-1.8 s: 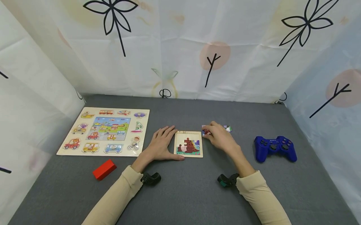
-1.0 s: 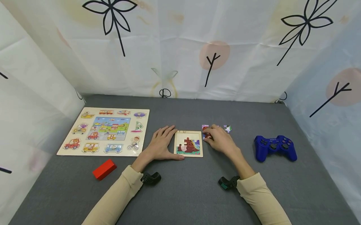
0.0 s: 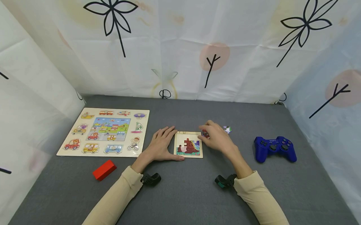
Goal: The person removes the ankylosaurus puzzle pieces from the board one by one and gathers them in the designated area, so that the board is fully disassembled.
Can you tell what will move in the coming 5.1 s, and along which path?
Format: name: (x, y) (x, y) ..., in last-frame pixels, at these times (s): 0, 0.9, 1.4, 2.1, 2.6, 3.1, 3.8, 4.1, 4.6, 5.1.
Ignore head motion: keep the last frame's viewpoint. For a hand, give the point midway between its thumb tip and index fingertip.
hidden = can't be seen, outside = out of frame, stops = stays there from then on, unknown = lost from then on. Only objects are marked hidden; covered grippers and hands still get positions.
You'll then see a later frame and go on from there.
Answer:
red-brown dinosaur body jigsaw piece: (188, 143) (187, 142) (187, 142) (188, 143) (189, 142) (188, 143) (188, 143) (188, 143) (188, 142) (203, 134)
right hand: (197, 134) (182, 143) (185, 144) (186, 144) (185, 144) (186, 144) (185, 146) (185, 145) (186, 142) (201, 134)

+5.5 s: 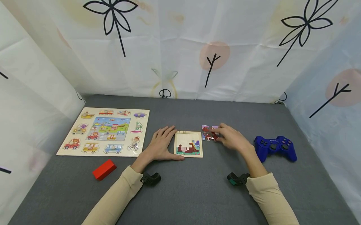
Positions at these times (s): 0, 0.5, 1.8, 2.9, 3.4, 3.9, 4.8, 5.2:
right hand: (213, 135) (215, 137) (212, 137) (194, 143) stops

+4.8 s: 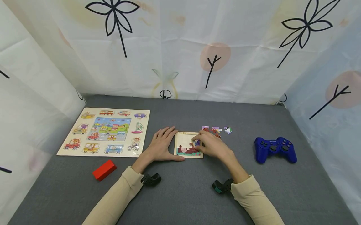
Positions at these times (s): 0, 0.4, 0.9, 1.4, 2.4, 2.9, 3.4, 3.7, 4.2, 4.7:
blue and orange jigsaw piece: (196, 143) (196, 143) (199, 140) (209, 136) (229, 139) stops
right hand: (193, 146) (192, 146) (195, 142) (205, 138) (225, 140) (227, 138) (227, 139) (227, 139) (218, 137) (204, 139)

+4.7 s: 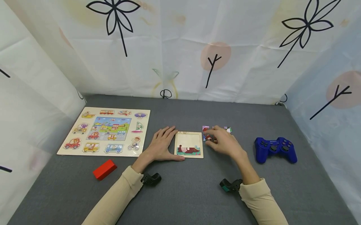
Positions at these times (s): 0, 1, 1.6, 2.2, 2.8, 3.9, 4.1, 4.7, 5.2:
teal corner jigsaw piece with dinosaur tail: (181, 151) (180, 150) (180, 151) (181, 150) (181, 150) (180, 149) (180, 149) (185, 146) (200, 143)
right hand: (204, 139) (178, 151) (179, 154) (178, 154) (177, 153) (177, 151) (177, 151) (183, 146) (199, 145)

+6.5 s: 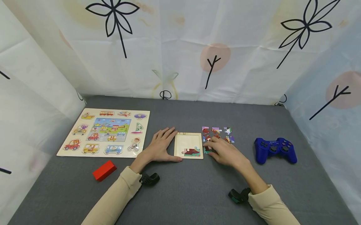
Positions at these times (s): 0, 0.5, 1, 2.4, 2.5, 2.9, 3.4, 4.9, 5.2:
jigsaw piece with dinosaur belly and legs: (189, 152) (189, 152) (189, 152) (189, 152) (189, 152) (188, 152) (188, 151) (194, 146) (203, 142)
right hand: (206, 151) (206, 151) (205, 150) (183, 149) (183, 151) (184, 157) (184, 156) (192, 149) (200, 146)

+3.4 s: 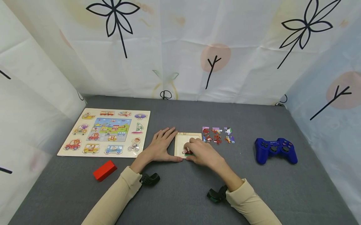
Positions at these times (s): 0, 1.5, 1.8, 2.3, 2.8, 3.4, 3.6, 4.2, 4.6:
jigsaw piece with dinosaur belly and legs: (188, 151) (194, 146) (203, 142) (218, 144) (217, 147) stops
right hand: (185, 156) (192, 149) (201, 146) (215, 146) (215, 150) (215, 150) (215, 150) (215, 149) (210, 148)

